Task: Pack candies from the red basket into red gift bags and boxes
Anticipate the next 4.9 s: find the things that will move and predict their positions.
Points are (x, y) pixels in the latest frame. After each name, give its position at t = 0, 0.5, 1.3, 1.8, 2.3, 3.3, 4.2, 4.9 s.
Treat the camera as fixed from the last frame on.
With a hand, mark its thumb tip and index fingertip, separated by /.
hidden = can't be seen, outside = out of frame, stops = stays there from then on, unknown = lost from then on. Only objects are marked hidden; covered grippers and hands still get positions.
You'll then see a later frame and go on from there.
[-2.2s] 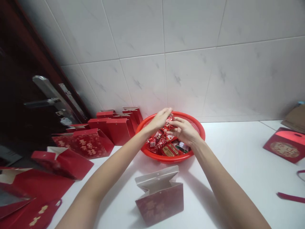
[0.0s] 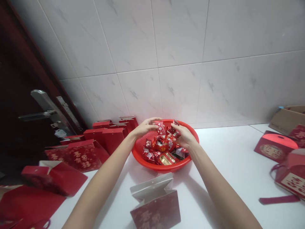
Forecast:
handful of red wrapped candies: (173, 129) (167, 128) (173, 128) (180, 122) (180, 122) (173, 132) (188, 125) (188, 125)
left hand: (160, 128)/(163, 120) (165, 127)/(166, 117) (160, 146)/(158, 143) (156, 142)/(154, 142) (158, 133)/(158, 128) (166, 135)/(164, 128) (164, 144)/(167, 144) (159, 145)/(163, 146)
right hand: (168, 124)/(172, 126) (164, 129)/(165, 128) (168, 126)/(172, 126) (175, 117)/(179, 120) (175, 118)/(177, 120) (168, 137)/(169, 131) (181, 126)/(183, 125) (182, 126)/(183, 124)

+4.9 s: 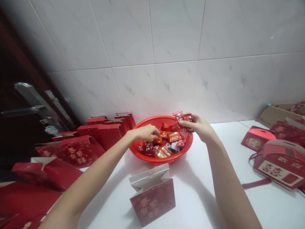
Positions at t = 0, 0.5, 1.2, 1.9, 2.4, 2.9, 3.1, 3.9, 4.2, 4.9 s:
handful of red wrapped candies: (183, 120) (184, 123) (181, 123) (175, 127) (174, 128) (175, 127) (175, 126) (174, 123) (166, 132) (153, 156)
left hand: (156, 140)/(160, 141) (154, 150)/(159, 149) unknown
right hand: (178, 121)/(179, 120) (178, 127)/(179, 124) (174, 128)/(176, 125) (168, 133)/(169, 131) (168, 132)/(170, 131) (169, 131)/(170, 130) (169, 131)/(170, 129) (164, 131)/(162, 119) (159, 144)/(153, 132) (157, 174)/(155, 161)

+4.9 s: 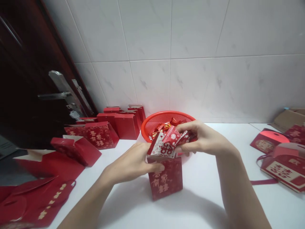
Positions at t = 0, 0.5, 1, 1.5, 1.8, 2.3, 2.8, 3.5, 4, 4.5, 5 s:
red gift box with gold characters: (165, 177) (171, 180) (175, 185) (176, 188) (177, 192) (177, 195) (175, 186) (180, 191) (174, 180) (177, 178) (185, 178)
handful of red wrapped candies: (171, 140) (178, 142) (179, 160) (173, 169) (178, 178) (176, 187) (170, 181) (170, 181) hidden hidden hidden
left hand: (164, 165)/(168, 157) (171, 182)/(177, 156) (178, 200)/(179, 166) (176, 197)/(172, 175) (178, 200)/(175, 180) (178, 200)/(175, 184) (174, 191)/(175, 178) (176, 208)/(186, 178) (176, 173)/(178, 160) (167, 162)/(174, 155) (172, 156)/(182, 152)
right hand: (176, 153)/(173, 144) (187, 153)/(183, 149) (188, 160)/(181, 165) (185, 165)/(180, 174) (187, 174)/(185, 183) (181, 183)/(175, 185) (171, 171)/(176, 173) (183, 173)/(178, 163) (188, 185)/(181, 144) (185, 165)/(182, 157) (198, 161)/(190, 152)

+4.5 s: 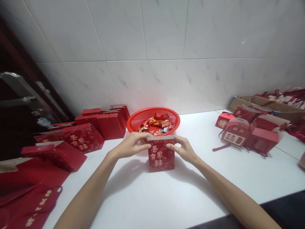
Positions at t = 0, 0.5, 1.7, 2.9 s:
red gift box with gold characters: (161, 154) (167, 152) (223, 129) (221, 132)
red gift box with handle slot: (31, 175) (31, 175) (31, 175) (20, 183)
left hand: (153, 145)/(158, 139) (156, 140)/(164, 136) (154, 153)/(157, 155) outside
right hand: (167, 144)/(164, 140) (175, 139)/(170, 135) (224, 120)/(225, 120) outside

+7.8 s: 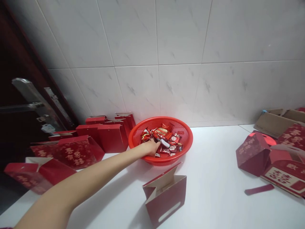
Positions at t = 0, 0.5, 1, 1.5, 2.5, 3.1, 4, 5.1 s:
small bunch of wrapped candies: hidden hidden (156, 138) (156, 139) (162, 133) (168, 128) (175, 128) (174, 130)
left hand: (154, 159)/(160, 142) (158, 150)/(159, 150) (159, 132)/(158, 132) (161, 135)/(159, 133) (161, 130)/(158, 130) (159, 137)/(158, 140) (151, 156)/(154, 152) (149, 151)/(150, 148)

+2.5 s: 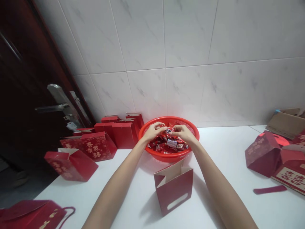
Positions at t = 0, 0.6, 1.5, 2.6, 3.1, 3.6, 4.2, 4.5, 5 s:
small bunch of wrapped candies: (170, 131) (175, 126) (182, 126) (181, 128) (181, 129) (180, 129) (180, 128) (179, 128) (177, 129)
left hand: (169, 128)/(165, 128) (167, 135)/(166, 138) (159, 152)/(162, 149) (157, 148)/(158, 146) (159, 152)/(160, 147) (170, 138)/(169, 135) (165, 136)/(168, 129) (167, 134)/(167, 129) (177, 132)/(176, 130)
right hand: (168, 133)/(173, 134) (176, 126)/(180, 127) (180, 122)/(182, 126) (179, 123)/(181, 127) (178, 123)/(181, 127) (178, 122)/(180, 126) (177, 121)/(178, 127) (176, 121)/(177, 127) (174, 122)/(177, 126)

